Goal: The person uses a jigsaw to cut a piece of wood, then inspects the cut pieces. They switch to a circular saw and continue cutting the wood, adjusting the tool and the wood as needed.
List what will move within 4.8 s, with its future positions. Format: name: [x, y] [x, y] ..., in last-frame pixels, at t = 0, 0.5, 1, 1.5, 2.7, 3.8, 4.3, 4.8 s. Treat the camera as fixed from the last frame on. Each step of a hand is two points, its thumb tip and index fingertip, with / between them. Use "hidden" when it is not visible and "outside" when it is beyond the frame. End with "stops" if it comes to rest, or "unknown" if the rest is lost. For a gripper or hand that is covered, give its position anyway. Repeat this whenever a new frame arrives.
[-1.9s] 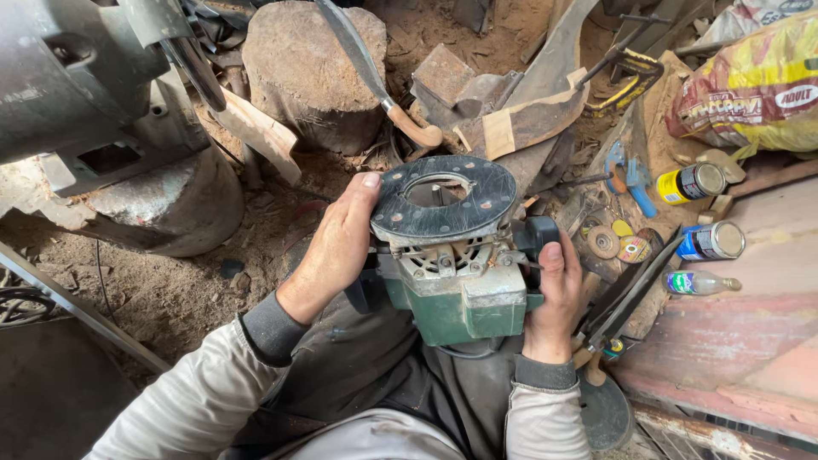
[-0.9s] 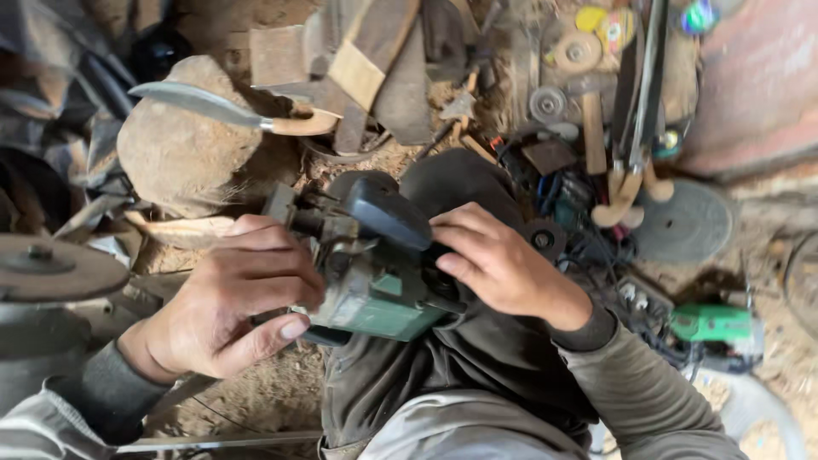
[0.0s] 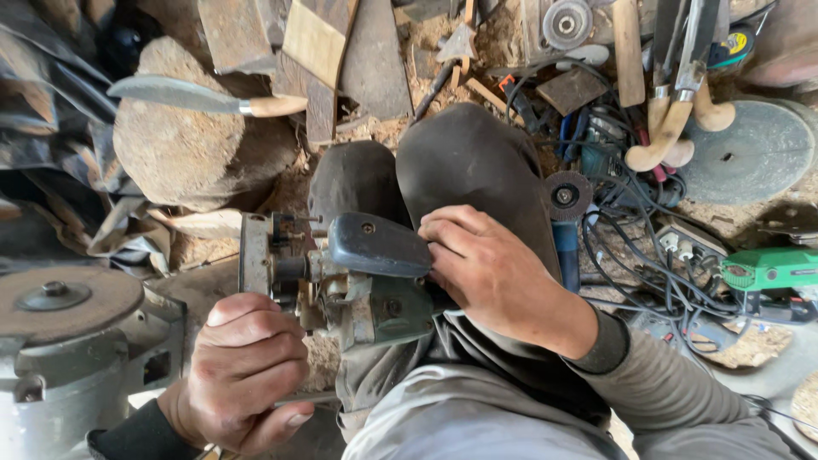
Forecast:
green plunge router: [354, 281] [346, 273] [307, 289] [354, 253] outside outside outside outside
left hand: [314, 398]/[297, 370] [301, 370]/[283, 354] [225, 353]/[202, 314] [383, 318]/[318, 282] outside/[178, 9] outside/[181, 10] outside/[180, 12] outside/[180, 14]
right hand: [432, 278]/[424, 253] [428, 273]/[422, 249] [300, 202]/[297, 173] [379, 194]/[343, 178] outside outside outside outside

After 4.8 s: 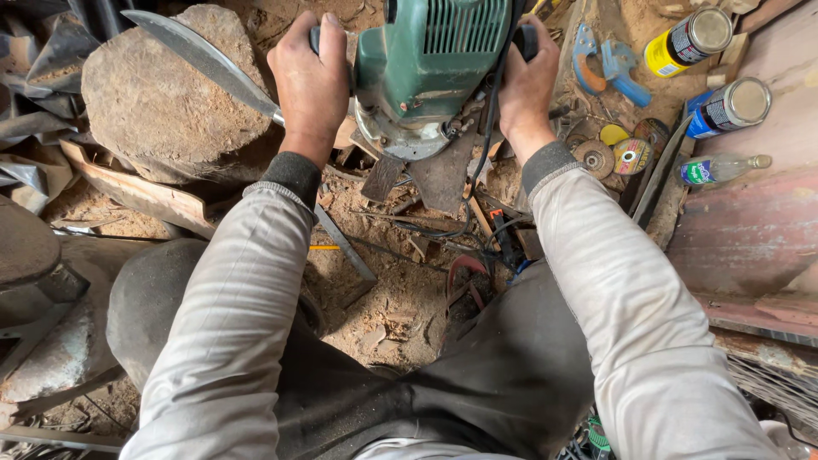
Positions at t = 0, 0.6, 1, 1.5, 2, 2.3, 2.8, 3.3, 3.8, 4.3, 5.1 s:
green plunge router: [424, 66] [425, 67] [425, 67] [411, 65] [408, 64] [412, 63] [406, 62] [401, 60] [408, 66] [463, 246] [349, 339]
left hand: [331, 15]/[323, 50] [328, 16]/[326, 52] [325, 21]/[324, 54] [320, 22]/[323, 60] [318, 19]/[322, 59] [317, 17]/[324, 60] [316, 20]/[325, 58] [307, 23]/[312, 65] [321, 33]/[325, 62] [339, 237]/[337, 184] [268, 366]/[241, 307]
right hand: [497, 34]/[501, 45] [494, 39]/[501, 31] [498, 47]/[500, 28] [488, 45]/[494, 24] [490, 43]/[494, 37] [490, 40]/[495, 33] [485, 61]/[496, 45] [482, 69]/[493, 36] [486, 71]/[487, 40] [620, 239]/[590, 209] [441, 398]/[475, 322]

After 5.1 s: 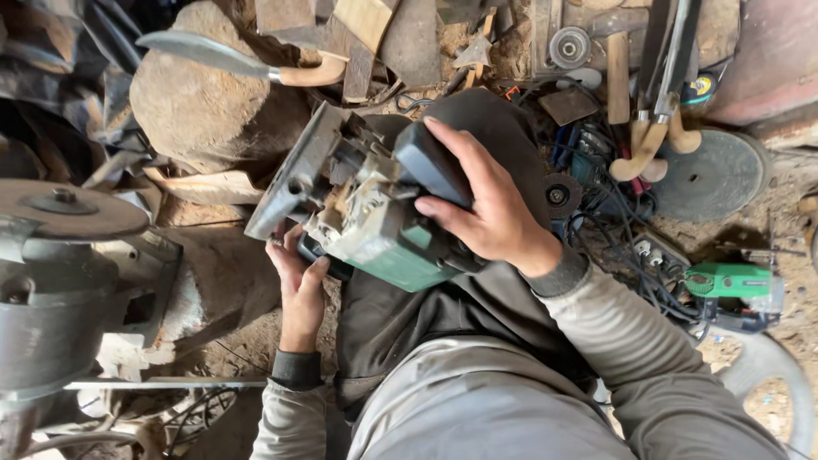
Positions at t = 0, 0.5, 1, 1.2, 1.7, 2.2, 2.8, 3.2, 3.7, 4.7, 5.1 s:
green plunge router: [364, 211] [389, 205] [387, 216] [388, 215] [385, 212] [389, 219] [395, 210] [395, 203] [402, 166] [370, 104] outside
left hand: [323, 269]/[288, 230] [334, 324]/[333, 284] [387, 357]/[418, 332] [380, 362]/[406, 319] [357, 347]/[374, 303] [371, 326]/[385, 303] [383, 328]/[388, 284] [384, 319]/[388, 278] [382, 290]/[393, 252] [247, 129]/[268, 112] outside
right hand: [427, 204]/[436, 126] [439, 204]/[443, 125] [463, 241]/[467, 158] [470, 253]/[468, 205] [458, 244]/[455, 218] [466, 250]/[461, 220] [473, 245]/[468, 216] [471, 246]/[473, 212] [479, 227]/[474, 152] [469, 9]/outside outside

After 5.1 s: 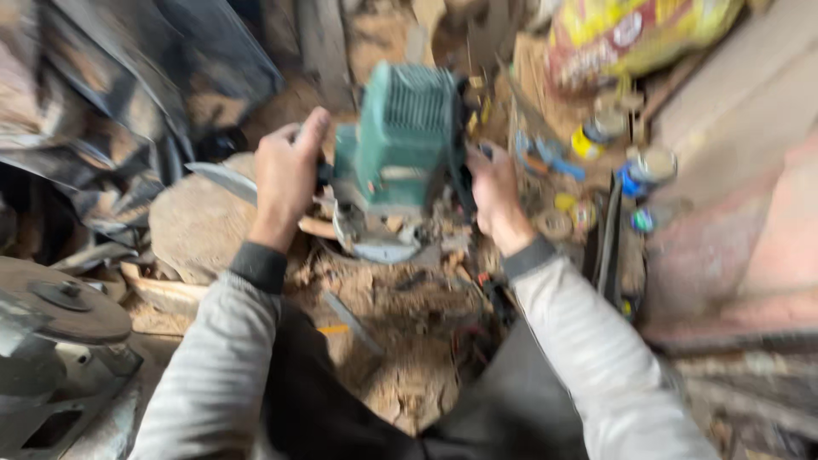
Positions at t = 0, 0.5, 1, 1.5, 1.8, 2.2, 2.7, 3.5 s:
green plunge router: [396, 160] [379, 168] [395, 172] [400, 174] [401, 175] [392, 173] [388, 171] [380, 175]
left hand: [316, 115]/[316, 156] [308, 145]/[320, 173] [329, 150]/[329, 171] [331, 152]/[333, 169] [330, 152]/[332, 164] [323, 153]/[327, 172] [322, 153]/[324, 173] [314, 146]/[319, 162]
right hand: [462, 147]/[457, 158] [443, 158]/[441, 141] [448, 156]/[445, 146] [452, 159]/[450, 146] [444, 155]/[447, 144] [447, 186]/[453, 194] [438, 220]/[443, 216] [440, 148]/[444, 148]

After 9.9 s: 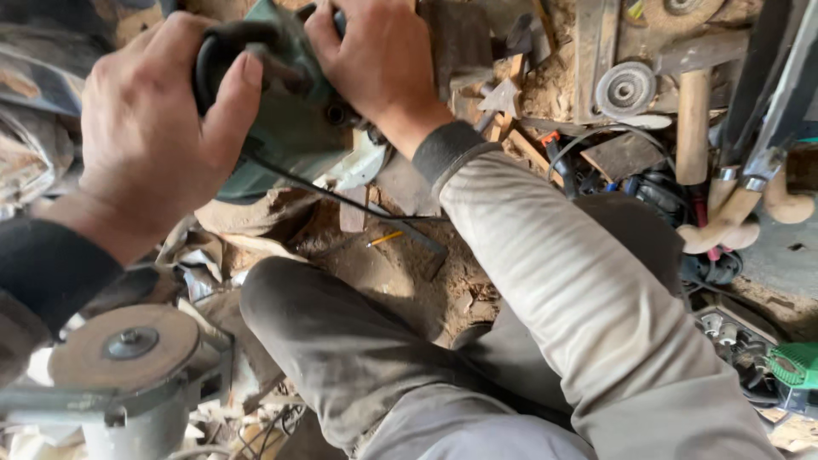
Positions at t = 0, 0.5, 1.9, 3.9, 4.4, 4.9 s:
green plunge router: [291, 115] [292, 129] [286, 135] hidden [299, 130] [302, 134]
left hand: [252, 65]/[222, 58] [222, 75]/[217, 49] [224, 65]/[220, 43] unknown

